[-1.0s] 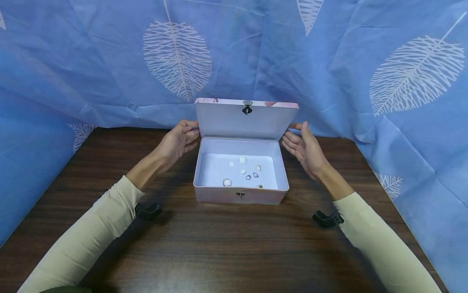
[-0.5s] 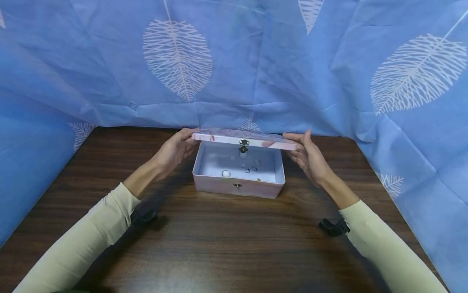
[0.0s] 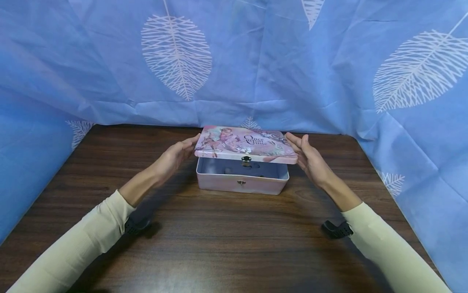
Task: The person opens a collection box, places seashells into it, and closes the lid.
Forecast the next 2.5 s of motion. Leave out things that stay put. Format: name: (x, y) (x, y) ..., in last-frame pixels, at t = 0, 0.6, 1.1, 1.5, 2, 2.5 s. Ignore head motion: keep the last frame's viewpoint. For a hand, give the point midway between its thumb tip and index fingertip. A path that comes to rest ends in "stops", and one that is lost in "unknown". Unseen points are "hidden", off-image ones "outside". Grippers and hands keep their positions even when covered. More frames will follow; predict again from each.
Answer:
left hand: (202, 137) (202, 147) (203, 150) (207, 153) (212, 156) (214, 158)
right hand: (300, 133) (295, 139) (290, 144) (281, 158) (258, 171) (255, 170)

